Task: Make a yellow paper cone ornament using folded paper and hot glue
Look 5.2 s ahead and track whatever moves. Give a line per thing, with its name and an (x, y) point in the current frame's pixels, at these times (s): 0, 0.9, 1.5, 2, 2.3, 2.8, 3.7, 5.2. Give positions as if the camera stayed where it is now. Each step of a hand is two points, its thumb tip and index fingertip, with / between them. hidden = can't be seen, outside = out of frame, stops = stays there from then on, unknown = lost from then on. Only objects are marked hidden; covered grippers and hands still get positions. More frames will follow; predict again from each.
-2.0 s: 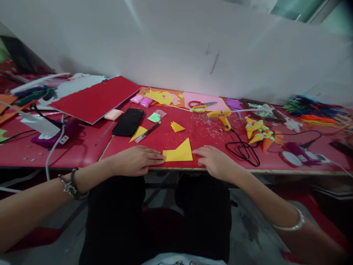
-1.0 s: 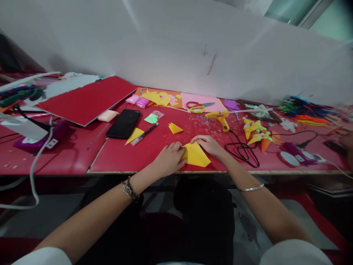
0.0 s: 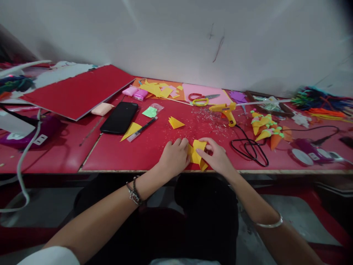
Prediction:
yellow paper sheet folded into a triangle: (190, 153) (195, 156) (185, 149) (172, 147) (172, 146) (173, 145) (175, 159) (175, 152)
yellow paper strip: (200, 153) (220, 157) (206, 140) (153, 107) (139, 108) (147, 83) hidden hidden
left hand: (190, 154)/(188, 146) (190, 155)/(189, 142) (185, 149)/(183, 137) (153, 119)/(149, 129) (138, 111)/(135, 114) (153, 92)/(152, 95) (165, 176)/(180, 152) (163, 154)/(155, 160)
right hand: (198, 150)/(199, 142) (224, 156)/(218, 155) (211, 142)/(209, 137) (178, 151)/(181, 133) (178, 152)/(180, 134) (179, 152)/(181, 134) (184, 152)/(181, 153) (188, 154)/(193, 161)

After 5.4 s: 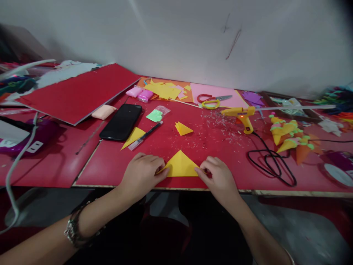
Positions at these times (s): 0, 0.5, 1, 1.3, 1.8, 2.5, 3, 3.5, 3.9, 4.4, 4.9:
yellow paper sheet folded into a triangle: (181, 166) (181, 166) (179, 166) (177, 165) (178, 163) (181, 166) (182, 166) (184, 174) (179, 186) (182, 155) (179, 158)
left hand: (168, 167)/(158, 173) (166, 167)/(159, 171) (157, 176)/(172, 167) (156, 177)/(172, 165) (156, 177)/(173, 163) (157, 177)/(172, 152) (165, 184)/(180, 156) (181, 185)/(182, 179) (173, 164)/(170, 168) (150, 123)/(156, 129) (184, 143)/(179, 153)
right hand: (197, 168)/(204, 176) (196, 167)/(205, 175) (196, 167)/(204, 175) (192, 173)/(179, 166) (175, 184)/(165, 178) (223, 186)/(206, 176) (203, 187)/(199, 167) (194, 186)/(191, 184) (197, 174)/(195, 179) (211, 154)/(207, 158) (190, 147)/(188, 153)

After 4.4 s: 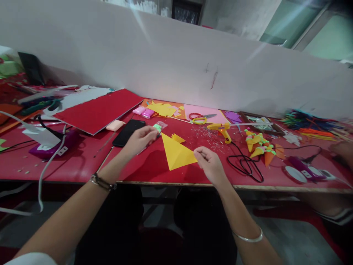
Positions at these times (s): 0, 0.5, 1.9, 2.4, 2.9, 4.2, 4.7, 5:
yellow paper sheet folded into a triangle: (177, 154) (175, 157) (172, 151) (173, 147) (177, 151) (179, 139) stops
left hand: (156, 132)/(159, 137) (179, 145)/(175, 154) (176, 146)/(177, 145) (178, 151)/(179, 144) (175, 155)/(178, 153) (177, 144)/(175, 152) (179, 145)/(177, 153) (178, 146)/(178, 150)
right hand: (196, 152)/(194, 156) (182, 149)/(181, 154) (177, 164)/(176, 147) (177, 161)/(178, 145) (188, 147)/(185, 153) (190, 145)/(188, 148) (183, 147)/(181, 147) (184, 146)/(181, 149)

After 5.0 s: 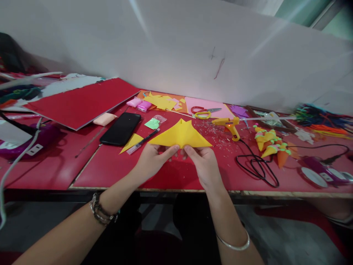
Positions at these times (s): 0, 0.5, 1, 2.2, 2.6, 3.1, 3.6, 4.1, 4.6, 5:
yellow paper sheet folded into a triangle: (181, 135) (181, 138) (181, 145) (172, 143) (173, 149) (180, 148) (183, 150) (183, 149) (179, 151) (180, 153)
left hand: (178, 146)/(179, 151) (178, 147)/(174, 151) (176, 149)/(180, 147) (177, 146)/(176, 147) (179, 152)/(179, 151) (179, 152)/(165, 163) (177, 151)/(168, 161) (174, 150)/(164, 161) (174, 145)/(166, 156) (174, 145)/(170, 156)
right hand: (186, 146)/(182, 149) (183, 149)/(178, 149) (177, 155)/(173, 146) (189, 144)/(193, 142) (185, 148)/(181, 143) (188, 147)/(185, 150) (188, 149)/(187, 160) (187, 149)/(186, 160) (181, 161)/(180, 146) (180, 163)/(176, 150)

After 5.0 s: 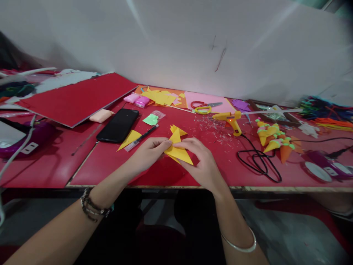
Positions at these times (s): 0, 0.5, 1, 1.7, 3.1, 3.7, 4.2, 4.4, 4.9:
yellow paper sheet folded into a triangle: (178, 149) (183, 152) (183, 151) (181, 150) (188, 141) (186, 139) (185, 142) (191, 147) (187, 151)
left hand: (172, 141)/(169, 152) (177, 146)/(168, 160) (178, 149)/(167, 162) (173, 142)/(167, 157) (182, 151)/(181, 163) (181, 149)/(180, 160) (177, 146)/(170, 156) (179, 152)/(173, 162) (182, 155)/(172, 164)
right hand: (179, 159)/(174, 147) (183, 150)/(182, 151) (188, 147)/(189, 133) (186, 154)/(177, 149) (188, 144)/(193, 135) (190, 143)/(186, 154) (183, 150)/(178, 149) (183, 149)/(180, 153) (189, 143)/(190, 159)

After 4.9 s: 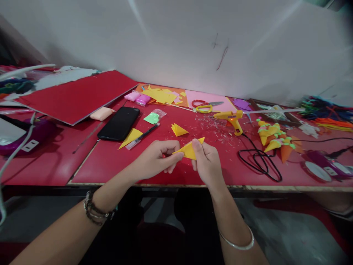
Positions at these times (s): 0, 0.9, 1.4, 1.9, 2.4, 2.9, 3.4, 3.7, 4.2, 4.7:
yellow paper sheet folded into a triangle: (189, 149) (182, 144) (181, 141) (177, 142) (176, 143) (178, 141) (181, 140) (180, 140) (156, 119) (157, 120)
small folded yellow paper piece: (179, 130) (179, 130) (179, 130) (179, 130) (179, 130) (179, 130) (179, 130) (179, 130) (179, 130) (172, 127)
left hand: (184, 154)/(174, 163) (180, 153)/(169, 157) (180, 149)/(176, 160) (183, 148)/(175, 162) (182, 146)/(180, 160) (184, 147)/(179, 158) (183, 147)/(180, 156) (181, 144)/(177, 155) (159, 127)/(157, 135) (158, 128)/(155, 135)
right hand: (192, 141)/(192, 158) (183, 151)/(177, 153) (189, 144)/(185, 153) (185, 149)/(183, 157) (182, 150)/(182, 158) (186, 145)/(184, 154) (186, 147)/(183, 150) (183, 149)/(183, 156) (195, 117)/(190, 114) (174, 131)/(175, 127)

